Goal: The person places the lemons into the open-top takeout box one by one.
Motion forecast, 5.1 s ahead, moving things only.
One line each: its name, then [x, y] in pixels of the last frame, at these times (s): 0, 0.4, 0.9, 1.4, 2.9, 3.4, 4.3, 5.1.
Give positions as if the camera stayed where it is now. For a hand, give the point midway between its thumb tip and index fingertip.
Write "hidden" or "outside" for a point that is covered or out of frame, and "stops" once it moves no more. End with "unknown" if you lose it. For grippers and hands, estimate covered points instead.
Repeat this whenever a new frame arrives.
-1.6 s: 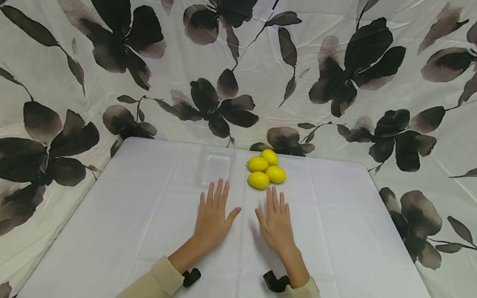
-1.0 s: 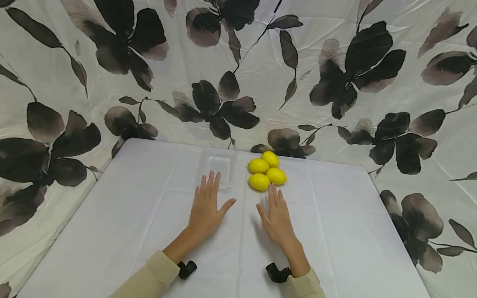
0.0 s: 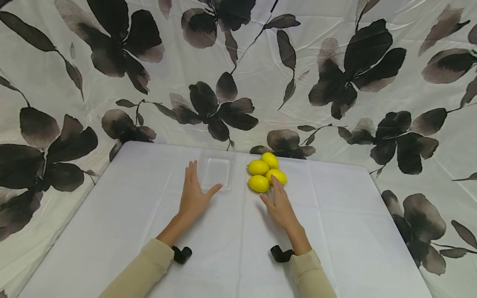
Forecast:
yellow lemon: [259, 184] [259, 184] [259, 184] [259, 185] [238, 176] [223, 178] [220, 183] [220, 183]
left hand: [202, 172] [199, 175] [197, 176] [200, 177] [203, 180] stops
right hand: [259, 183] [260, 181] [257, 180] [252, 181] [230, 173] [214, 174] [216, 176] [239, 168]

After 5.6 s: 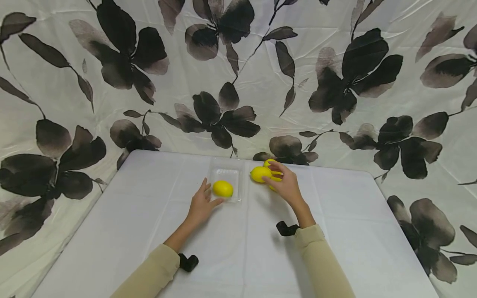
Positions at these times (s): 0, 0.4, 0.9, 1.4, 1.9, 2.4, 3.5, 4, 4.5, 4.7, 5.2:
yellow lemon: [276, 185] [276, 185] [276, 185] [279, 184] [276, 183] [271, 180] [237, 174] [228, 174] stops
right hand: [258, 170] [268, 171] [271, 176] [268, 178] [266, 177] [261, 174] [227, 169] [217, 169] [217, 172] [220, 170] [231, 167]

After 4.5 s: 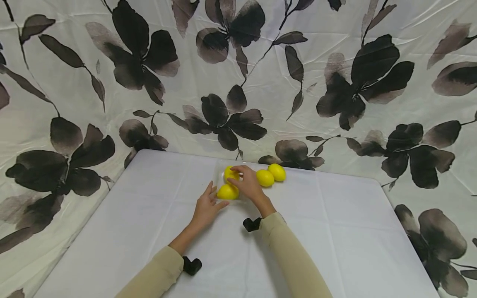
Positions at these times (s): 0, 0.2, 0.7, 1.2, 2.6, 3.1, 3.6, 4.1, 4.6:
yellow lemon: [265, 178] [265, 178] [265, 178] [265, 178] [259, 177] [262, 177] [260, 179] [254, 176] [243, 189]
right hand: [222, 173] [226, 172] [237, 169] [246, 173] [252, 176] [255, 174] [254, 173] [247, 170] [236, 183]

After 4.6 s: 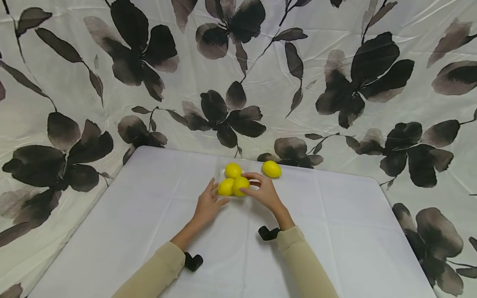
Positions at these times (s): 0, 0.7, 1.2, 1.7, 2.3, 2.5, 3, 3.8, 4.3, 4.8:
yellow lemon: [271, 170] [271, 170] [271, 170] [271, 170] [269, 169] [267, 169] [264, 169] [246, 172] stops
right hand: [235, 180] [233, 182] [245, 172] [261, 162] [256, 163] [257, 165] [256, 163] [243, 167] [235, 166] [236, 168]

